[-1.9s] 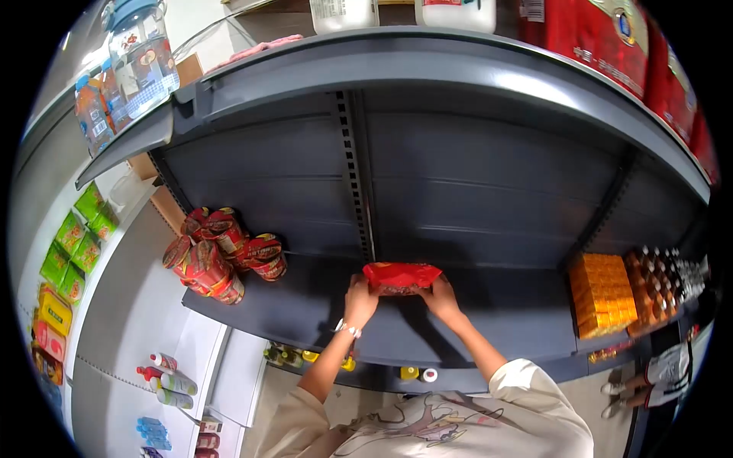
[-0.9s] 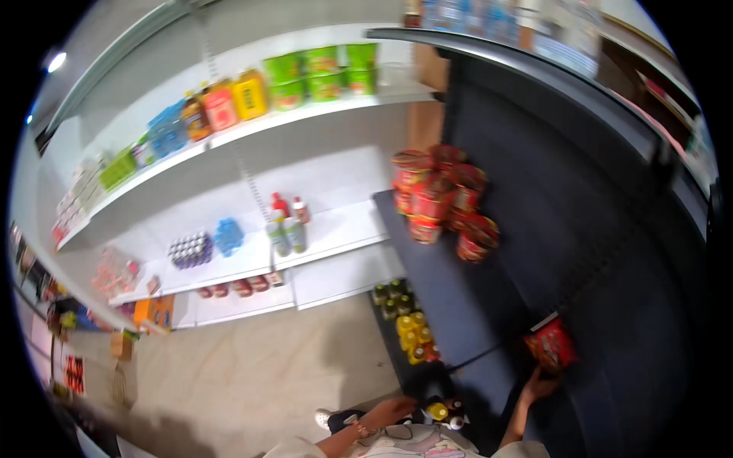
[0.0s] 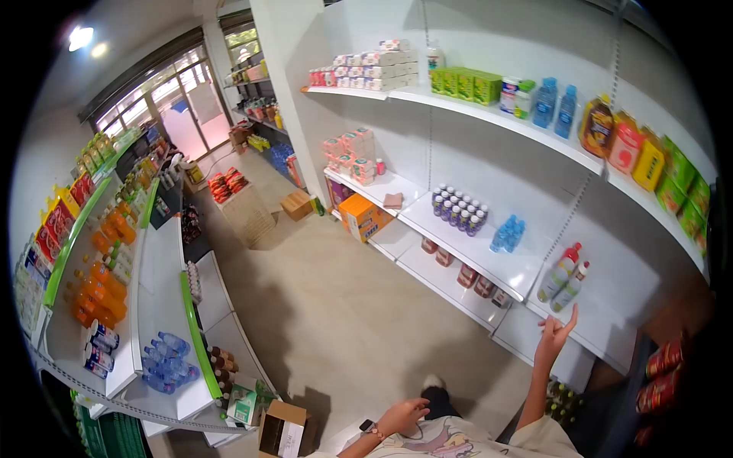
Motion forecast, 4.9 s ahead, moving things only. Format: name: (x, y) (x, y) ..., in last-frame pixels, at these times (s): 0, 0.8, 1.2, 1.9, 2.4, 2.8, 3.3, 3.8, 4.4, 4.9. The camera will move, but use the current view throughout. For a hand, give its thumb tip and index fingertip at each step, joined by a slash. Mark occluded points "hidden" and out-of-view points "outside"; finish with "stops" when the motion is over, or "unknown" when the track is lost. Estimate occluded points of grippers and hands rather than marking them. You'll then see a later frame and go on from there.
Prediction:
left hand: (427, 411)/(427, 401) (403, 276)/(403, 276) (340, 227)/(342, 231) (287, 203)/(289, 208) (268, 180)/(268, 183) (258, 176)/(260, 180) (237, 168)/(237, 171) (212, 169)/(211, 172) (210, 176)/(209, 181) (203, 168)/(199, 173)
right hand: (549, 315)/(573, 303) (364, 235)/(363, 236) (310, 142)/(296, 146) (241, 148)/(240, 150) (246, 124)/(227, 135) (232, 124)/(216, 137) unknown

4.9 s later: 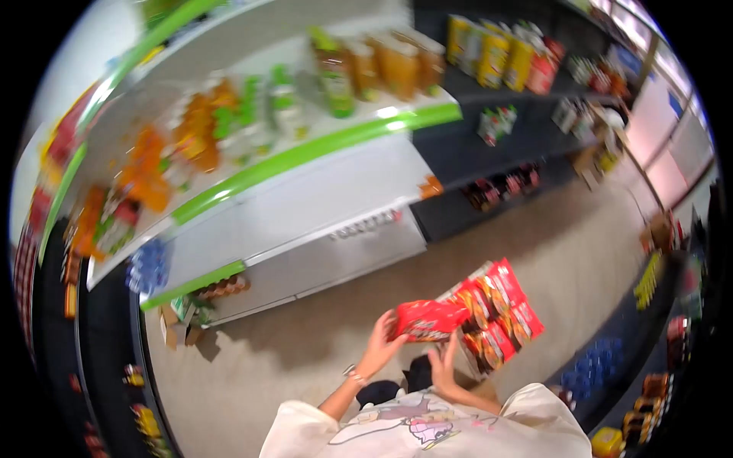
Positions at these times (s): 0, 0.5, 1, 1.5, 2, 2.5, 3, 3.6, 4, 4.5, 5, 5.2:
red instant noodle packet: (428, 321) (229, 431) (175, 443) (132, 427) (110, 413) (98, 398) (85, 379) (81, 379) (72, 379) stops
left hand: (405, 335)/(395, 315) (213, 444)/(207, 436) outside/(163, 453) (125, 443)/(125, 432) (106, 427)/(106, 420) (92, 408)/(94, 403) (79, 385)/(81, 381) (79, 383)/(80, 386) (70, 382)/(70, 384) (74, 386)/(75, 389) (73, 386)/(73, 393) (77, 392)/(78, 395)
right hand: (430, 351)/(453, 330) (227, 442)/(216, 413) (162, 436)/(160, 429) (117, 412)/(122, 419) (98, 399)/(103, 407) (89, 385)/(92, 391) (78, 365)/(81, 372) (73, 369)/(77, 372) (68, 375)/(69, 373) (72, 379)/(72, 376) (73, 378)/(70, 374) (77, 382)/(75, 383)

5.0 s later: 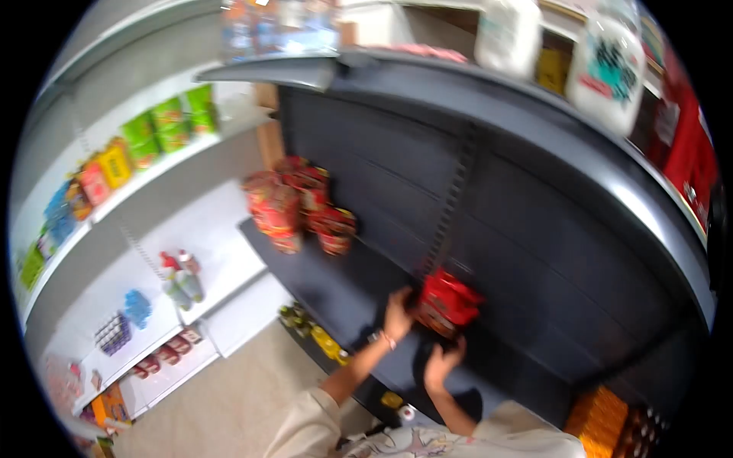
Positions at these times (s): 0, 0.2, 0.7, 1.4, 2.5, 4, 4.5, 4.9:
left hand: (421, 310)/(407, 289) (354, 352)/(348, 342) outside outside unknown
right hand: (435, 342)/(458, 331) (383, 378)/(392, 363) (219, 412)/(217, 407) (164, 431)/(165, 431) (112, 456)/(112, 455) unknown

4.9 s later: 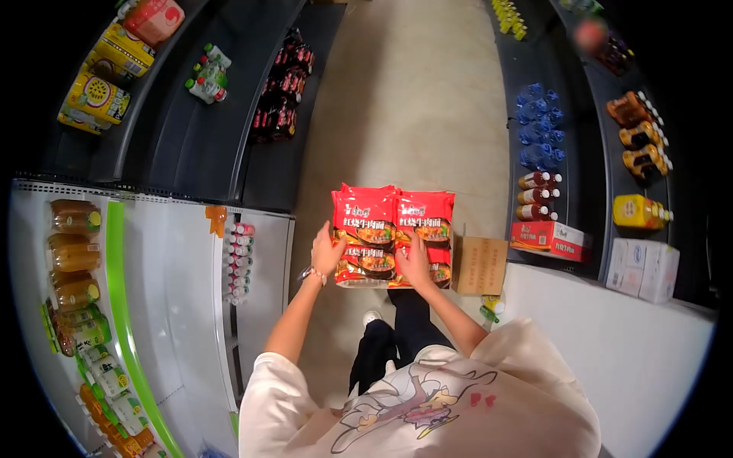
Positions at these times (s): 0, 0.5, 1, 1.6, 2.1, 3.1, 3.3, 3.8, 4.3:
red instant noodle packet: (364, 216) (368, 244) (336, 418) outside outside outside outside outside outside
left hand: (345, 236)/(330, 220) (345, 253)/(333, 251) (335, 451)/(320, 442) outside outside outside outside outside outside
right hand: (399, 250)/(409, 231) (391, 238)/(392, 235) (317, 437)/(312, 428) outside outside outside outside outside outside

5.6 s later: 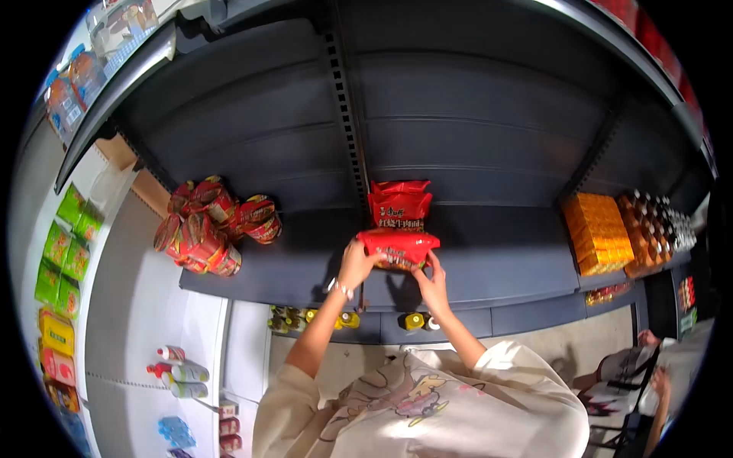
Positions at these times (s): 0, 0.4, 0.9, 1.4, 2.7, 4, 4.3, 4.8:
red instant noodle packet: (397, 248) (399, 230) stops
left hand: (384, 254)/(376, 235) (379, 239)/(365, 227) outside outside outside unknown
right hand: (412, 268)/(425, 251) (400, 273)/(400, 261) (343, 325)/(339, 317) outside unknown

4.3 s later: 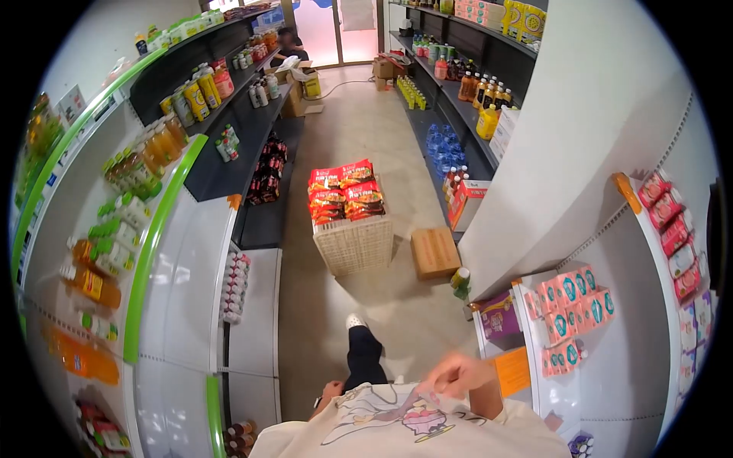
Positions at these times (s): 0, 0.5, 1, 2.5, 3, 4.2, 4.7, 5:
red instant noodle packet: (363, 199) (363, 199) (364, 200) (321, 350) (352, 425) outside hidden hidden
left hand: (342, 383)/(341, 383) (323, 295)/(323, 301) (346, 182)/(345, 182) (349, 351)/(348, 352) (395, 443)/(392, 455) unknown
right hand: (442, 395)/(411, 370) (380, 187)/(382, 191) (373, 168)/(381, 171) (288, 311)/(283, 320) (319, 435)/(321, 443) unknown

